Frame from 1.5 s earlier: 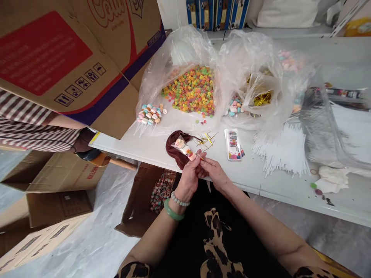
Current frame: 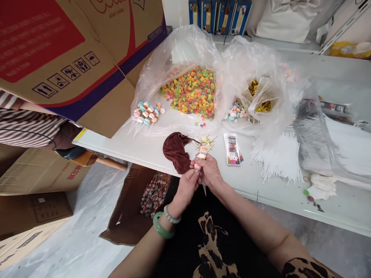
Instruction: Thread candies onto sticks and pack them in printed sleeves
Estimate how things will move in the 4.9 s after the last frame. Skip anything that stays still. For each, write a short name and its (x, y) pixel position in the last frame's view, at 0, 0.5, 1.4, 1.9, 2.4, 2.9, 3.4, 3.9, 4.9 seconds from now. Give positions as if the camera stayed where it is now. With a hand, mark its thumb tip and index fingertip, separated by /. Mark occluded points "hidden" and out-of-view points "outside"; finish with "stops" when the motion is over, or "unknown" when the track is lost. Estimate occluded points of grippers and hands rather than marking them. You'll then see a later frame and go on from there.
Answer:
marshmallow skewer in clear sleeve: (201, 157) (182, 152) (202, 152) (208, 207) (200, 147) (195, 175) hidden hidden hidden
gold twist tie: hidden (209, 142) (198, 165) (196, 164) (193, 163) (194, 177) hidden hidden hidden
left hand: (202, 171)/(202, 178) (183, 165)/(181, 171) (200, 164)/(196, 170) (198, 193)/(193, 195) (189, 166)/(192, 162) (195, 180)/(198, 176) (146, 179)/(147, 181) (149, 132)/(152, 132) (178, 135)/(181, 136)
right hand: (194, 158)/(197, 157) (214, 147)/(211, 150) (200, 165)/(198, 170) (199, 193)/(196, 196) (196, 162)/(196, 168) (195, 175)/(198, 179) (180, 186)/(180, 191) (186, 184)/(185, 190) (211, 155)/(207, 156)

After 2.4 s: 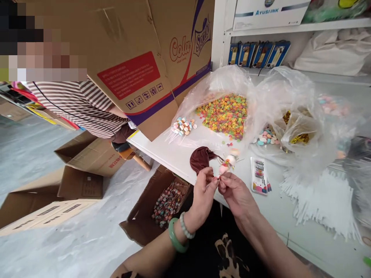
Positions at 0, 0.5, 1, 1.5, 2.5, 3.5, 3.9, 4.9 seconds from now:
marshmallow skewer in clear sleeve: (227, 164) (217, 190) hidden hidden hidden hidden hidden hidden
pastel candy skewer: hidden hidden hidden hidden (234, 157) (228, 166) (229, 168) (227, 171)
white round candy: hidden hidden hidden hidden hidden (217, 151) (214, 153) (251, 144)
gold twist tie: (219, 178) (216, 192) hidden hidden hidden hidden hidden hidden
left hand: (215, 180)/(217, 177) (218, 195)/(221, 193) (172, 183)/(172, 185) (181, 142)/(183, 143) (207, 150)/(209, 151) (218, 150)/(217, 148) (216, 152)/(214, 150) (248, 147)/(248, 134)
right hand: (222, 178)/(221, 183) (218, 190)/(220, 196) (200, 198)/(199, 204) (206, 198)/(204, 203) (236, 176)/(231, 175) (237, 180)/(236, 185) (237, 181)/(236, 187) (236, 181)/(232, 185)

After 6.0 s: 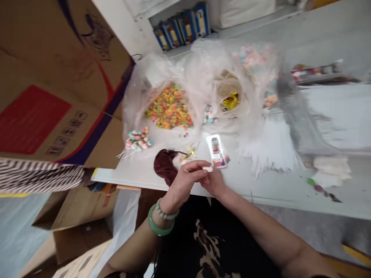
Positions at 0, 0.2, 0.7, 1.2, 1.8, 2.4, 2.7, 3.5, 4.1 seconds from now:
pastel candy skewer: (190, 158) (189, 155) (203, 147) (205, 148) (195, 151) (190, 154) (187, 155) (177, 170) (184, 170)
white round candy: (208, 169) (167, 162) (210, 123) stops
left hand: (207, 169)/(209, 166) (168, 162)/(168, 157) (194, 130)/(197, 124) (189, 127)/(191, 123) (144, 133)/(146, 133) (148, 133)/(149, 130) unknown

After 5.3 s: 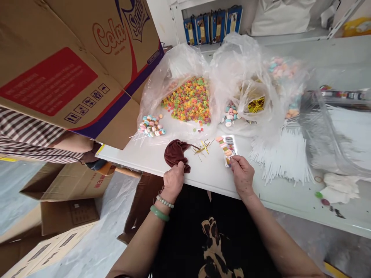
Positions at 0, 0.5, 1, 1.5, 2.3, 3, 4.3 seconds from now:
pastel candy skewer: (225, 148) (247, 142) (246, 142) (236, 139) (201, 151) (213, 147) (208, 151)
printed plastic sleeve: (231, 148) (231, 148) (230, 150) (231, 153) (197, 163) (196, 156) (195, 158)
left hand: (184, 167)/(181, 168) (186, 173)/(189, 164) (230, 148)/(223, 153) (232, 155)/(223, 158) (203, 160)/(201, 163) (195, 152)/(193, 156) (204, 161)/(205, 163)
right hand: (233, 159)/(230, 160) (251, 155)/(249, 157) (251, 156)/(248, 158) (240, 155)/(239, 158) (208, 165)/(210, 166) (217, 163)/(219, 166) (210, 166)/(212, 170)

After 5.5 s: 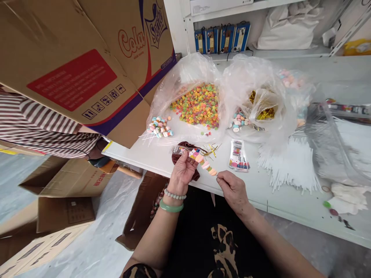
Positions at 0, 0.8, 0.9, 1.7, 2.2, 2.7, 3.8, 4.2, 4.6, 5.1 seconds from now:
pastel candy skewer: (204, 164) (216, 151) (216, 153) (225, 149) (210, 162) (208, 163) (205, 165) (208, 165) stops
printed plastic sleeve: (184, 152) (194, 153) (195, 154) (198, 159) (189, 155) (184, 152) (189, 152) (191, 151) (193, 153) (187, 155)
left hand: (187, 148)/(188, 152) (200, 154)/(198, 154) (203, 156)/(200, 156) (206, 158)/(204, 161) (191, 153)/(195, 155) (190, 151)/(188, 152) (194, 155)/(194, 155) (203, 160)/(202, 159) (205, 160)/(203, 162) (200, 158)/(200, 160)
right hand: (218, 179)/(216, 181) (219, 169)/(220, 174) (219, 170)/(221, 174) (225, 165)/(227, 169) (227, 176)/(223, 178) (231, 178)/(226, 181) (223, 179)/(220, 183) stops

